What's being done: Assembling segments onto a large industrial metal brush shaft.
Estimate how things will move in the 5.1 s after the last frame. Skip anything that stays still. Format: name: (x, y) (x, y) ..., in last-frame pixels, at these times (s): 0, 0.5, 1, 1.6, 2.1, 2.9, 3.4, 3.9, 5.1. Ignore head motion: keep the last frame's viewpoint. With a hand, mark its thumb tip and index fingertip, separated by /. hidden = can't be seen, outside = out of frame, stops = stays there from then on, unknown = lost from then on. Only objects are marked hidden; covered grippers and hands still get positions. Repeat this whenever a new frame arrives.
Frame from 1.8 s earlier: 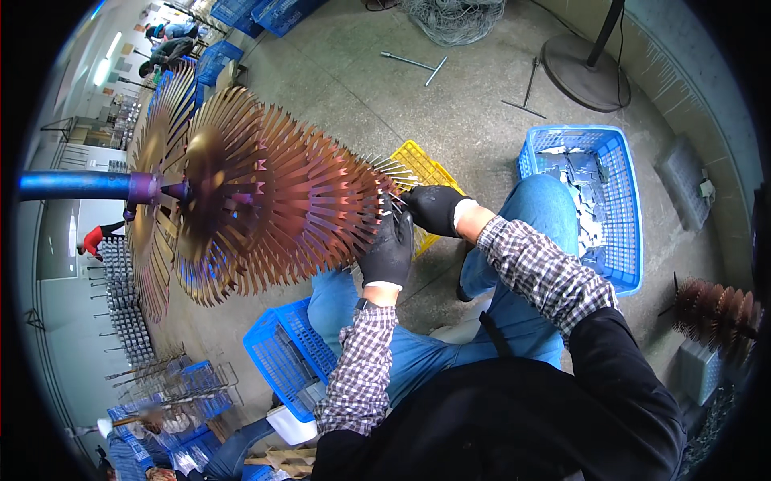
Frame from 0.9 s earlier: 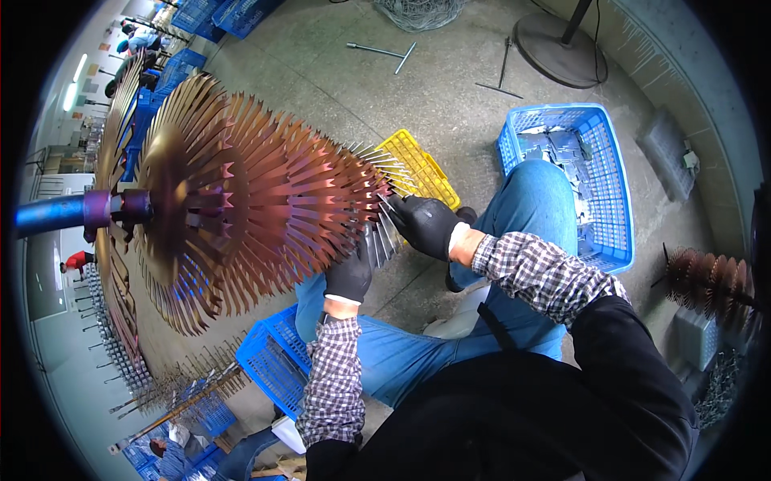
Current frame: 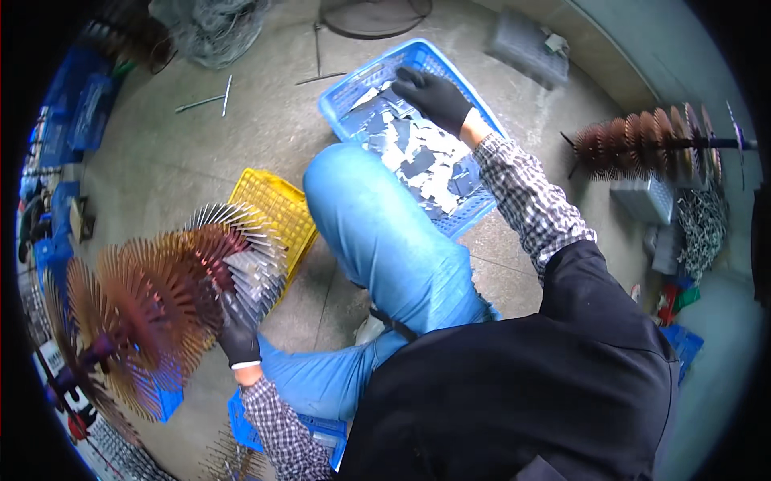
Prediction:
tiered copper-coloured finned metal rack on shaft: (157, 307) (174, 269) (161, 310) (130, 323) (130, 323) (130, 323) (130, 323) (130, 323) (141, 317)
flat notched metal plate: hidden hidden (426, 142) (314, 238) (318, 264) (266, 182) (258, 205) (254, 228) (255, 235)
left hand: (237, 304)/(224, 289) (242, 297)/(234, 286) (243, 290)/(228, 276) (312, 290)/(295, 275) (348, 284)/(310, 275) (301, 259)/(298, 256) (290, 318)/(273, 299) (272, 320)/(251, 299) (268, 291)/(238, 278)
right hand: (399, 95)/(402, 80) (446, 193)/(446, 185) (439, 120)/(429, 130) (332, 236)/(297, 227) (324, 259)/(298, 226) (283, 178)/(271, 174) (269, 206)/(271, 202) (264, 226)/(274, 227) (260, 238)/(275, 239)

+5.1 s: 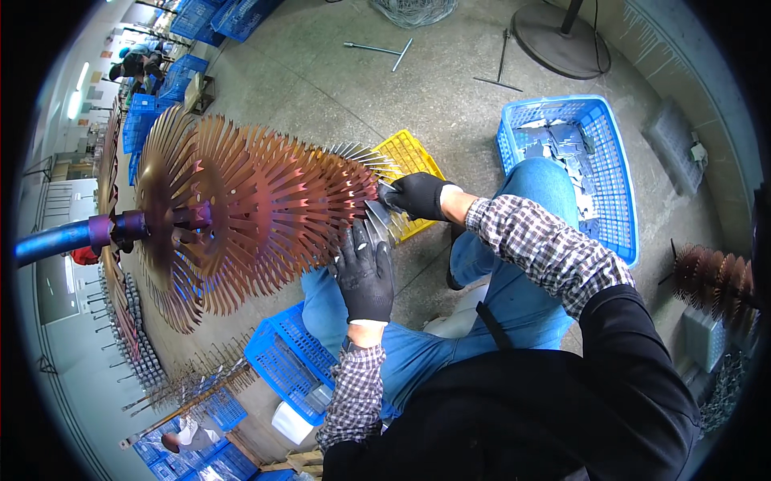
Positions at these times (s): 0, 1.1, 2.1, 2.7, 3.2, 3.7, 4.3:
tiered copper-coloured finned metal rack on shaft: (247, 210) (221, 205) (251, 178) (248, 166) (250, 167) (242, 187) (223, 215)
flat notched metal plate: (389, 195) (379, 198) (397, 198) (391, 194) (389, 195) (373, 216) hidden
left hand: (383, 249)/(362, 225) (379, 215)/(366, 196) (386, 207)/(381, 198) (386, 202)/(383, 193) (389, 204)/(387, 196) (370, 225)/(368, 206) (356, 238)/(352, 213)
right hand: (394, 200)/(405, 207) (393, 206)/(395, 202) (416, 201)/(409, 195) (412, 200)/(399, 192) (402, 198)/(404, 197) (380, 224)/(381, 223) (565, 132)/(582, 114)

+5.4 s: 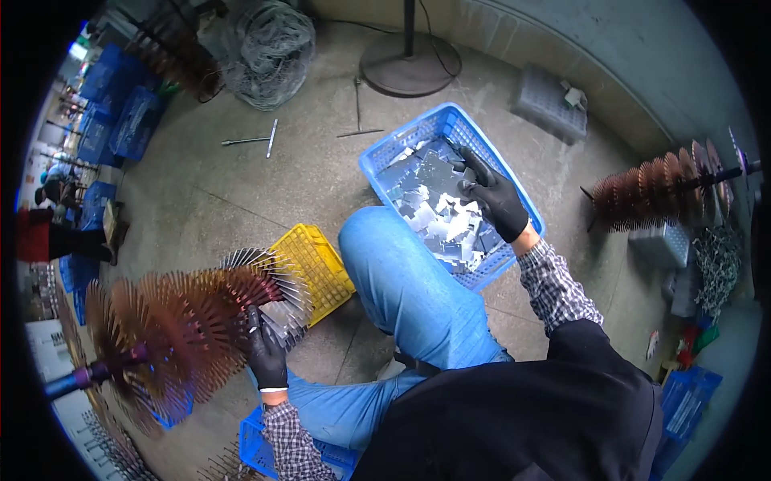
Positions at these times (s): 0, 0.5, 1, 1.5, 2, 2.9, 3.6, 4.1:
tiered copper-coloured finned metal rack on shaft: (181, 331) (167, 319) (167, 319) (165, 326) (172, 329) (168, 326) (162, 323) (169, 323)
flat notched metal plate: (459, 172) (309, 293) (342, 335) (290, 282) (288, 288) (283, 283) (277, 288) (275, 287)
left hand: (271, 329)/(260, 308) (312, 341)/(300, 325) (332, 349)/(328, 340) (303, 346)/(284, 331) (297, 342)/(274, 327) (288, 316)/(269, 311) (280, 305)/(262, 292) (281, 304)/(275, 297)
right hand: (471, 189)/(465, 155) (340, 293)/(322, 267) (354, 334)/(351, 325) (292, 280)/(306, 285) (290, 289)/(304, 292) (291, 293)/(301, 291) (293, 294)/(291, 289) (297, 295)/(284, 287)

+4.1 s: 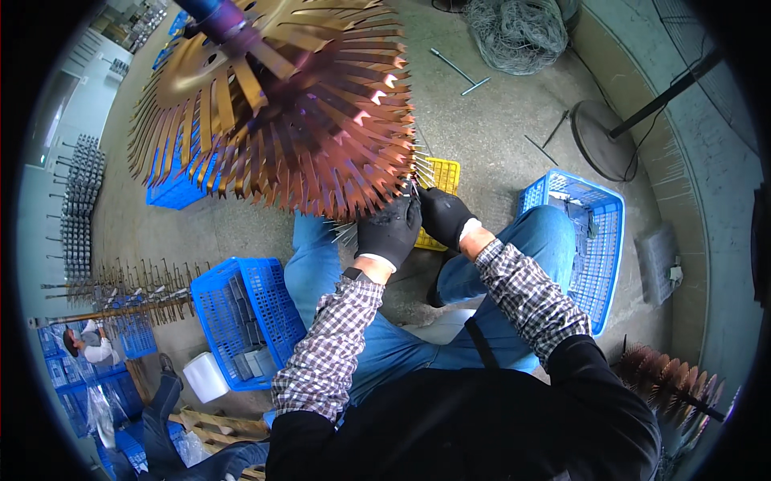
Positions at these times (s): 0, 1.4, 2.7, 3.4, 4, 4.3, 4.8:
tiered copper-coloured finned metal rack on shaft: (301, 118) (315, 133) (299, 115) (300, 120) (292, 126) stops
flat notched metal plate: hidden hidden (463, 250) (422, 183) (415, 185) stops
left hand: (416, 205)/(412, 195) (390, 212)/(393, 181) (450, 273)/(463, 273) (404, 235)/(402, 205) (404, 219)/(392, 189) (405, 214)/(391, 187) (405, 212)/(393, 192)
right hand: (421, 211)/(416, 195) (537, 251)/(539, 259) (475, 257)/(474, 262) (429, 188)/(429, 196) (420, 192)/(422, 201) (422, 192)/(423, 202) (415, 192)/(418, 193)

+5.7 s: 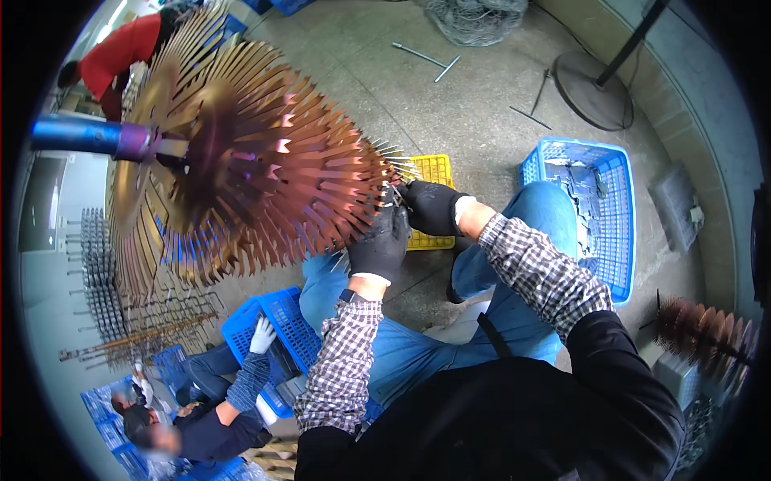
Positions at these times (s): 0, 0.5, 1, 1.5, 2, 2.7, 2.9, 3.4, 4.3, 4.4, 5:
tiered copper-coloured finned metal rack on shaft: (251, 165) (289, 180) (290, 182) (284, 181) (276, 171) (276, 171) (276, 171) (280, 170) (257, 175) (256, 171) (257, 163)
flat notched metal plate: hidden hidden hidden (560, 199) (436, 229) (410, 182) (407, 186) (403, 183) (396, 182) (394, 184) (401, 181)
left hand: (401, 210)/(393, 190) (380, 219)/(374, 191) (381, 218)/(374, 189) (416, 251)/(411, 223) (430, 250)/(428, 238) (400, 271)/(403, 248) (393, 273)/(396, 251) (412, 244)/(404, 218) (399, 202)/(388, 182) (398, 201)/(386, 180) (406, 197)/(395, 181)
right hand: (408, 213)/(404, 203) (576, 179)/(577, 177) (546, 250)/(556, 242) (581, 209)/(570, 212) (463, 245)/(464, 233) (421, 194)/(423, 192) (414, 190)/(420, 199) (412, 195)/(418, 200) (408, 196)/(408, 191) (407, 197)/(407, 193) (415, 195)/(409, 187)

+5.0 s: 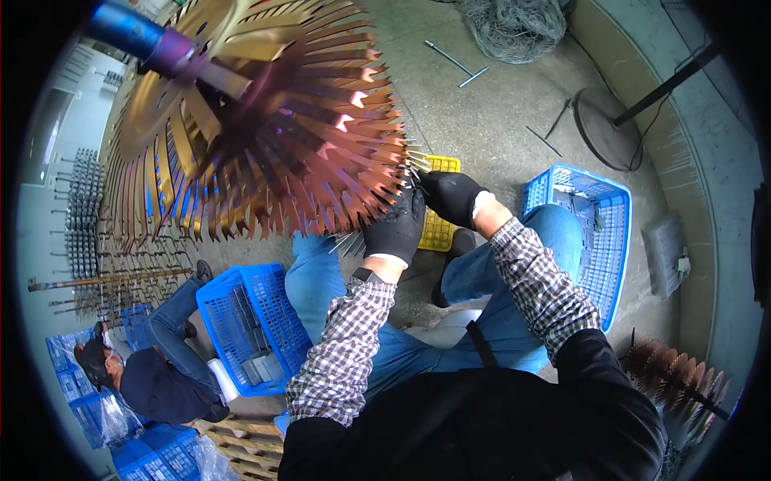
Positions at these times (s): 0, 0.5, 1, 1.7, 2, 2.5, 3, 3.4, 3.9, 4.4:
tiered copper-coloured finned metal rack on shaft: (277, 126) (283, 138) (322, 108) (312, 128) (310, 125) (306, 134) (317, 141) (329, 134) (332, 108) (332, 108)
flat notched metal plate: hidden hidden hidden hidden hidden hidden (548, 241) (599, 242) (438, 262) (446, 284)
left hand: (418, 194)/(410, 176) (402, 208)/(395, 189) (375, 197)/(391, 177) (369, 214)/(382, 195) (363, 208)/(369, 187) (339, 217)/(341, 200) (348, 222)/(345, 203) (380, 220)/(384, 194) (420, 295)/(420, 272) (439, 290)/(443, 273)
right hand: (425, 194)/(421, 186) (424, 202)/(424, 196) (416, 210)/(422, 204) (423, 231)/(427, 223) (633, 206)/(630, 191) (526, 249)/(546, 239) (547, 245)/(548, 252) (618, 254)/(609, 244) (452, 284)/(438, 280) (451, 296)/(452, 289)

